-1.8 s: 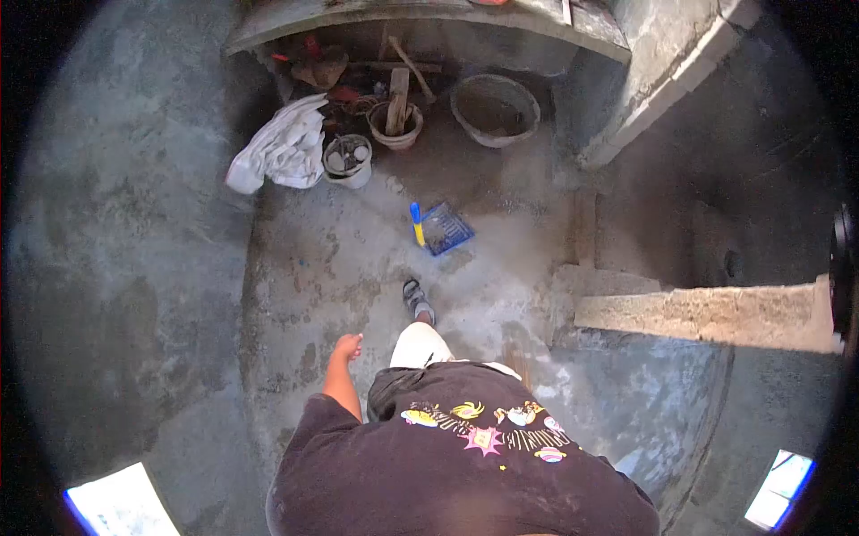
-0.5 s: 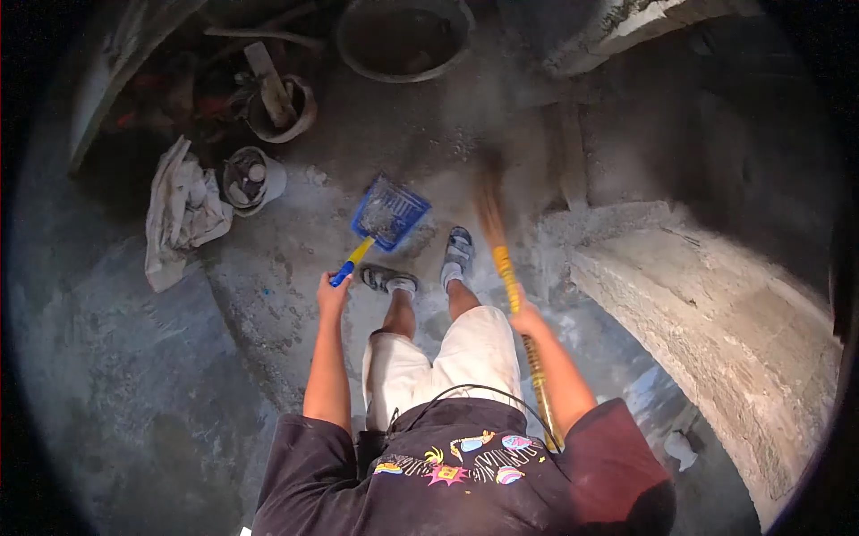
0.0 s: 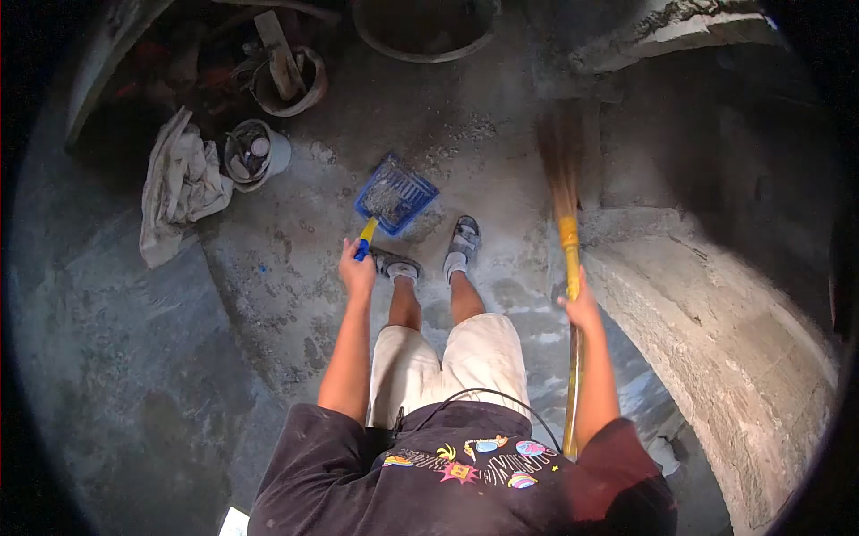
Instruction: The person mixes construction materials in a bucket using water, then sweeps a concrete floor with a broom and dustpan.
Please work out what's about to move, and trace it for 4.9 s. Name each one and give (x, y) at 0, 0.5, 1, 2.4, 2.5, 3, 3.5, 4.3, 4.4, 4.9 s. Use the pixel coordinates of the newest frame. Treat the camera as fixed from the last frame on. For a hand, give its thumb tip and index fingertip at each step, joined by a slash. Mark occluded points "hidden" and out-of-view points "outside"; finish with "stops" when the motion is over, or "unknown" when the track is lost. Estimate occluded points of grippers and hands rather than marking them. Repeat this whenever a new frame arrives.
blue dustpan with yellow handle: (392, 200) (382, 199) (391, 198) (356, 226) (360, 224) (356, 223) (352, 222) (352, 225) (353, 226) (349, 238)
stick broom with yellow handle: (572, 257) (492, 299) (574, 266) (477, 295) (496, 276) (479, 244) (475, 249) (508, 249) (527, 226) (454, 311)
left hand: (364, 257)/(358, 240) (380, 243)/(381, 231) (368, 239)/(369, 231) (349, 261)/(350, 259) (346, 267)/(346, 265) (350, 259)/(349, 261) (342, 254)/(342, 254) (354, 256)/(352, 263) (356, 257)/(351, 260) (365, 277)/(353, 266)
right hand: (561, 301)/(584, 264) (522, 359)/(516, 315) (566, 311)/(583, 276) (519, 347)/(501, 302) (532, 332)/(520, 284) (497, 276)/(489, 238) (509, 306)/(501, 256) (535, 314)/(534, 264) (541, 290)/(548, 244) (484, 353)/(474, 314)

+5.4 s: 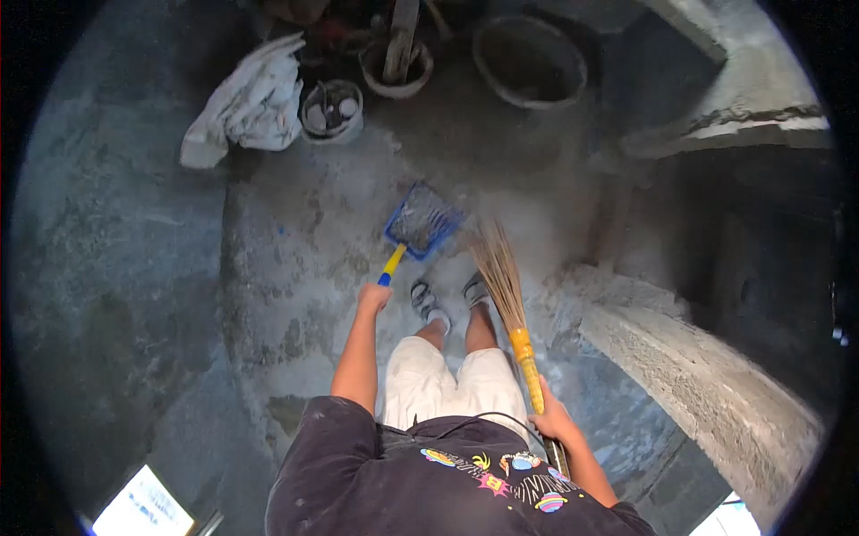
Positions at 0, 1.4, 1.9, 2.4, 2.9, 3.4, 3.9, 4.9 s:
blue dustpan with yellow handle: (419, 225) (438, 146) (420, 192) (388, 262) (402, 261) (396, 262) (393, 262) (417, 291)
stick broom with yellow handle: (522, 347) (561, 395) (558, 395) (574, 345) (499, 322) (509, 345) (458, 349) (470, 388)
left hand: (386, 291)/(383, 298) (378, 313)/(376, 307) (361, 316)/(358, 311) (354, 316)/(349, 317) (373, 297)/(363, 294) (384, 294)/(373, 292) (395, 300)/(389, 300) (418, 355)/(408, 343)
right hand: (533, 417)/(545, 374) (541, 434)/(563, 408) (542, 436)/(563, 408) (559, 381)/(584, 349) (499, 357)/(506, 328) (516, 402)/(523, 362) (475, 403)/(475, 375) (467, 429)/(474, 404)

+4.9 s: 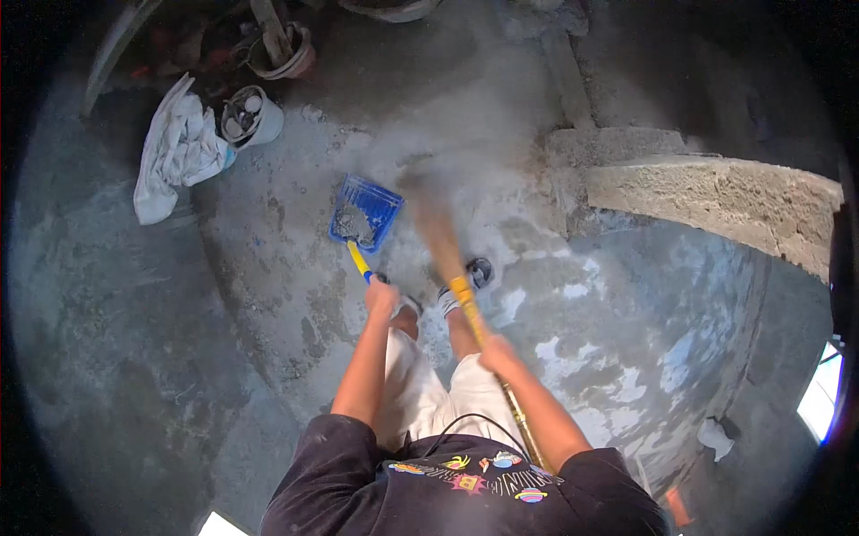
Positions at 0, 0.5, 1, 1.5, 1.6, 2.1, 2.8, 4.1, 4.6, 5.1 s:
blue dustpan with yellow handle: (362, 218) (370, 228) (409, 265) (415, 271) (416, 272) (415, 276) (437, 274) (441, 282) (437, 288) (436, 288)
stick broom with yellow handle: (468, 304) (552, 296) (543, 322) (580, 330) (580, 323) (582, 395) (584, 365) (578, 396) (586, 361) (530, 403)
left hand: (393, 287)/(380, 280) (332, 308)/(331, 305) (357, 319)/(352, 313) (362, 315)/(357, 309) (363, 316)/(357, 311) (365, 318)/(360, 314) (388, 321)/(383, 312) (385, 324)/(383, 319) (392, 322)/(389, 319) (392, 326)/(389, 321)
right hand: (485, 355)/(482, 322) (550, 351)/(564, 309) (533, 362)/(554, 329) (569, 367)/(590, 332) (571, 349)/(590, 318) (559, 434)/(581, 409) (576, 414)/(590, 382) (569, 445)/(586, 416) (578, 384)/(588, 365) (524, 460)/(535, 427)

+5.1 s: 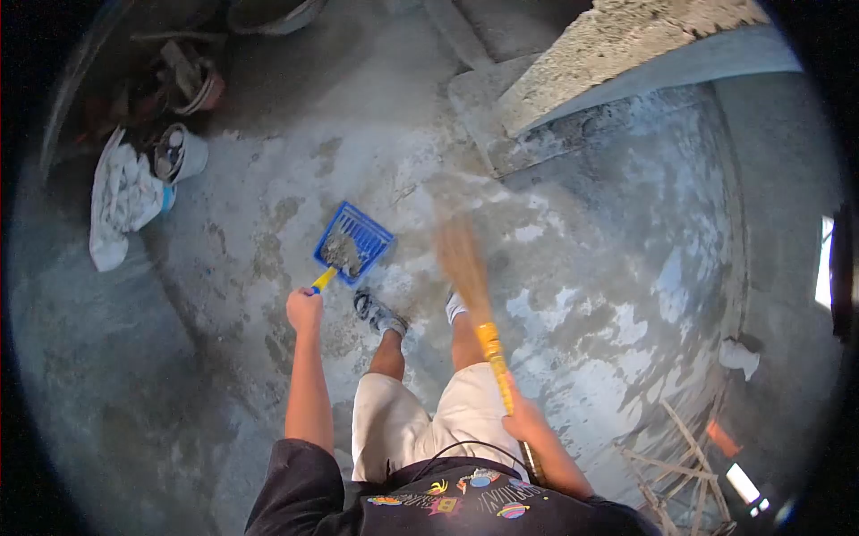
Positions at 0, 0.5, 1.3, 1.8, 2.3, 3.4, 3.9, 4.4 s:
blue dustpan with yellow handle: (350, 247) (344, 249) (331, 253) (324, 258) (311, 277) (284, 299) (275, 313) (265, 325)
stick broom with yellow handle: (491, 348) (484, 335) (474, 289) (497, 294) (414, 347) (425, 306) (415, 284) (372, 306)
left hand: (313, 296)/(311, 293) (320, 296)/(316, 294) (311, 312)/(307, 304) (313, 310)/(308, 302) (301, 324)/(299, 317) (280, 361)/(278, 356) (284, 350)/(281, 349) (261, 375)/(260, 375)
right hand: (506, 421)/(507, 377) (499, 385)/(500, 344) (491, 335)/(489, 293) (513, 348)/(514, 301) (459, 399)/(442, 360) (472, 367)/(459, 320) (441, 316)/(425, 279) (417, 354)/(391, 311)

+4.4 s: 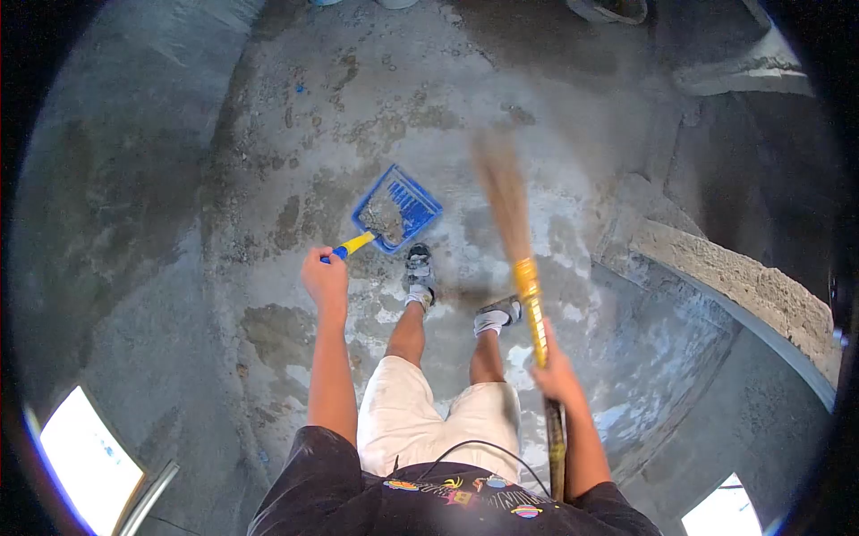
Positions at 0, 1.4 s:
blue dustpan with yellow handle: (392, 213) (375, 201)
stick broom with yellow handle: (532, 300) (520, 248)
right hand: (539, 367)/(550, 320) (542, 300)/(536, 252)

